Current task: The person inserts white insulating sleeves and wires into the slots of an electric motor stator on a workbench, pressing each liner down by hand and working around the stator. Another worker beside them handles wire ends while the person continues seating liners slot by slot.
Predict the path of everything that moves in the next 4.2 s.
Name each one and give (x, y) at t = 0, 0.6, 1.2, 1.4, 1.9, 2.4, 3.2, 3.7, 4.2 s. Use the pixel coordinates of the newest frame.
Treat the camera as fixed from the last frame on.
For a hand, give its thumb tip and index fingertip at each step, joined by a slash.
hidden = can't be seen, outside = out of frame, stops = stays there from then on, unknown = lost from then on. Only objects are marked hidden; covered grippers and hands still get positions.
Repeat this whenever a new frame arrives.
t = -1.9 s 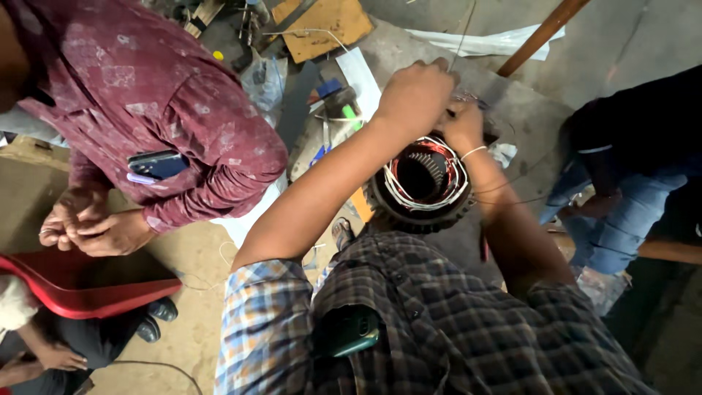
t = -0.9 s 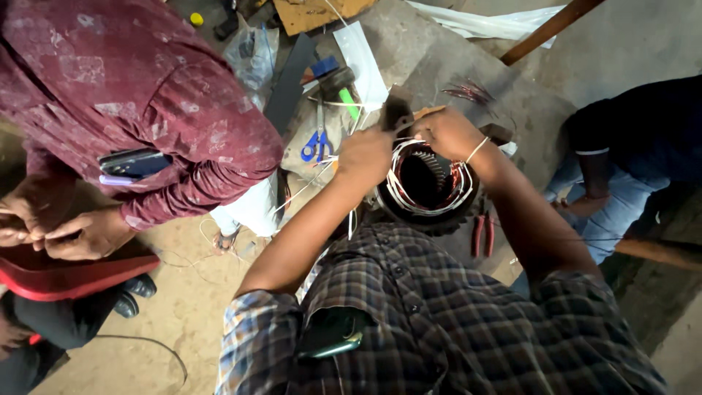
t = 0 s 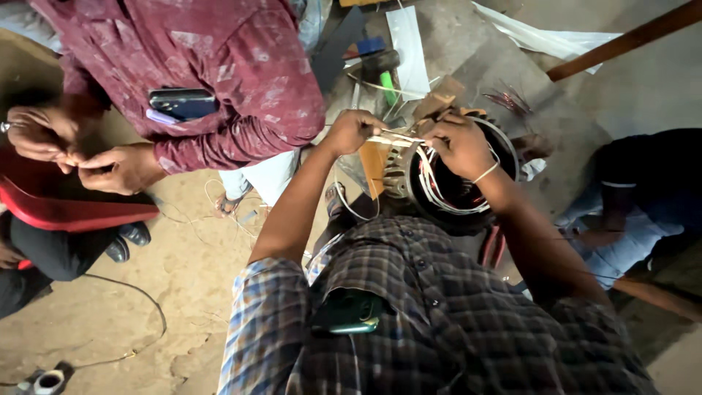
blue-handled scissors: (355, 99) (355, 99) (355, 99) (355, 99) (355, 99) (355, 99) (355, 99) (353, 184) (352, 259)
long white insulating sleeve: (344, 202) (343, 193) (340, 196) (336, 197) (338, 203) (326, 210) (237, 268) (206, 310) (221, 232)
left hand: (379, 131)/(385, 125) (388, 135)/(392, 133) (382, 136)/(387, 132) (380, 136)/(386, 131) (379, 140)/(381, 136) (349, 135)/(348, 131) (263, 225)/(260, 225) (220, 275)/(219, 270) (287, 215)/(287, 214)
right hand: (431, 142)/(430, 138) (433, 143)/(432, 140) (436, 148)/(434, 144) (437, 149)/(435, 145) (448, 146)/(447, 141) (517, 231)/(521, 235) (361, 222)/(360, 217) (344, 122)/(357, 124) (356, 274)/(352, 268)

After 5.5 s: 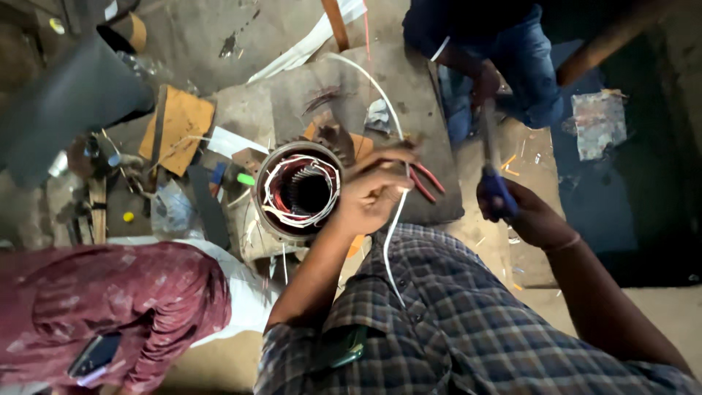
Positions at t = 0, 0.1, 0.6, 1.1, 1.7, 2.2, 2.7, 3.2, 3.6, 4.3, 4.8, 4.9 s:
blue-handled scissors: (493, 176) (472, 171) (393, 182) (367, 217) stops
long white insulating sleeve: (405, 176) (402, 169) (413, 234) (280, 316) (237, 322) (34, 376) outside hidden hidden hidden outside outside
left hand: (402, 184)/(405, 186) (409, 192)/(411, 187) (391, 233)/(390, 226) (312, 274)/(313, 270) (256, 304)/(260, 301) (108, 286)/(121, 283) outside outside outside outside (76, 178)/(81, 178) (87, 179)/(94, 176)
right hand: (495, 200)/(479, 196) (471, 191)/(470, 186) (401, 186)/(405, 180) (296, 197)/(293, 193) (264, 173)/(268, 173) (27, 165)/(50, 164) outside outside outside (4, 198)/(23, 196) (111, 177)/(127, 179) (124, 179)/(136, 182)

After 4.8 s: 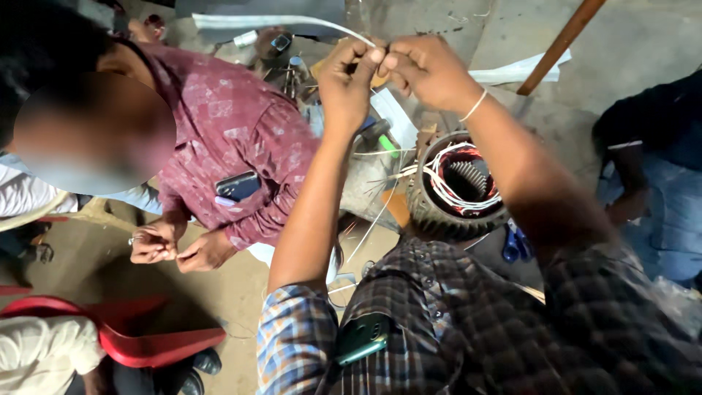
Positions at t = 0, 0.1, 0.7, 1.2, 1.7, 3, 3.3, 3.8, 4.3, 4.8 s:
blue-handled scissors: (514, 241) (514, 241) (514, 241) (514, 241) (514, 241) (518, 243) (539, 278) (522, 356) (555, 320) (569, 323)
long white insulating sleeve: (296, 20) (299, 38) (355, 67) (372, 79) (428, 115) (421, 150) stops
short white insulating sleeve: (381, 153) (381, 153) (381, 153) (381, 153) (381, 153) (381, 153) (381, 153) (395, 150) (397, 132) (517, 250)
left hand: (373, 49)/(371, 52) (375, 55)/(377, 57) (414, 96)/(412, 94) (303, 53)/(316, 38) (366, 40)/(366, 41) (371, 219)/(372, 211) (385, 170)/(389, 163) (394, 152)/(395, 150) (374, 172)/(374, 169) (494, 270)/(497, 270)
right hand: (391, 66)/(391, 76) (397, 74)/(394, 83) (422, 111)/(419, 120) (418, 113)/(417, 101) (436, 124)/(436, 124) (511, 247)/(524, 249) (520, 283)/(520, 285) (511, 354)/(499, 354) (544, 329)/(530, 319) (571, 334)/(553, 333)

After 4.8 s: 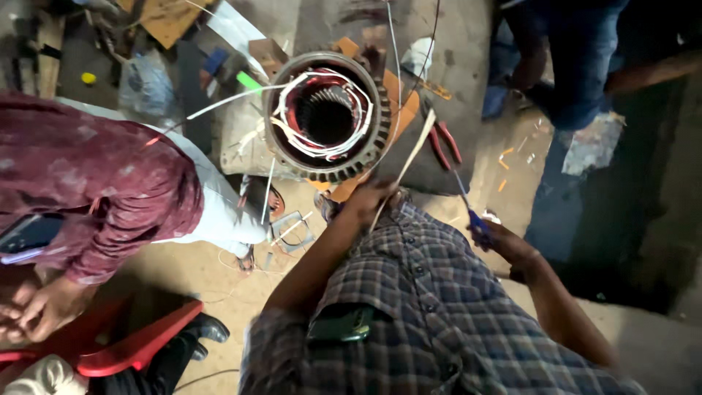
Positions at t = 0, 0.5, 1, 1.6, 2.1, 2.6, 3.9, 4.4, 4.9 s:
blue-handled scissors: (472, 214) (430, 187) (426, 188) (409, 182) hidden hidden hidden (402, 180) (402, 180)
long white insulating sleeve: (233, 98) (233, 98) (233, 98) hidden hidden hidden hidden (211, 145) (242, 108)
short white insulating sleeve: (408, 162) (433, 152) (424, 145) (319, 211) (187, 261) (145, 315) (152, 294) hidden hidden
left hand: (395, 186)/(399, 184) (414, 166)/(412, 163) (407, 169)/(402, 166) (322, 209)/(325, 205) (203, 252)/(195, 243) (160, 298)/(155, 290) (177, 284)/(159, 277) (187, 204)/(179, 193) (230, 135)/(226, 118)
right hand: (472, 224)/(460, 226) (431, 194)/(422, 199) (423, 199)/(420, 199) (387, 181)/(373, 176) (154, 183)/(145, 175) (128, 303)/(123, 305) (175, 270)/(144, 265) (234, 146)/(220, 131) (258, 99)/(248, 94)

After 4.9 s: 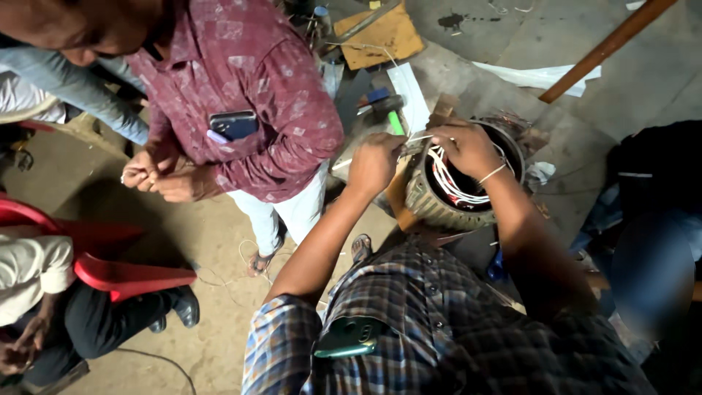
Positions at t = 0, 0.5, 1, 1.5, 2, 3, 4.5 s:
long white insulating sleeve: (419, 138) (434, 140) (395, 142) (420, 140) hidden hidden hidden
left hand: (396, 151)/(402, 139) (417, 147)/(421, 140) (450, 139)/(449, 137) (406, 155)/(393, 121) (406, 160)/(408, 152) (418, 154)/(426, 147) (415, 154)/(422, 150)
right hand: (433, 139)/(426, 132) (454, 138)/(449, 132) (460, 139)/(453, 120) (457, 140)/(455, 130) (430, 154)/(424, 135) (470, 151)/(458, 143) (474, 180)/(476, 156)

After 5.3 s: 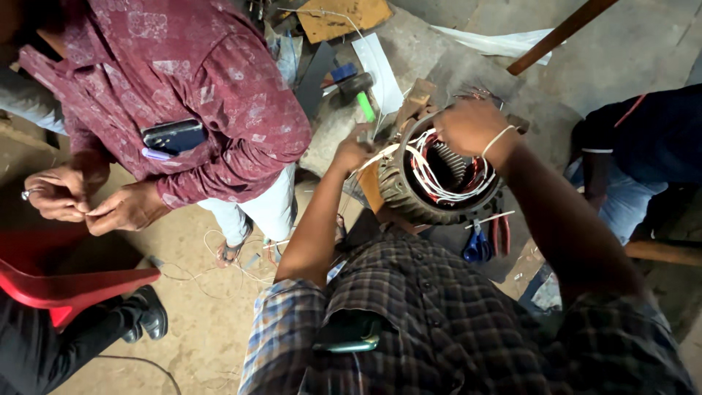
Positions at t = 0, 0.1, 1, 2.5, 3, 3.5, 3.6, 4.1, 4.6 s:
electric motor stator: (444, 168) (444, 168) (440, 173) (441, 169) (438, 168) (438, 169) (437, 167) (435, 164) (428, 166)
left hand: (373, 143)/(374, 130) (383, 145)/(386, 131) (353, 150)/(347, 147) (388, 143)/(392, 133) (383, 144)/(385, 138) (417, 133)/(425, 124) (416, 128)/(424, 120) (414, 147)/(412, 127) (406, 134)/(408, 127)
right hand: (448, 133)/(448, 132) (450, 135)/(450, 131) (422, 150)/(419, 144) (430, 133)/(428, 127) (426, 128)/(421, 130) (429, 123)/(427, 116) (426, 120)/(423, 116) (425, 135)/(415, 126) (434, 124)/(428, 122)

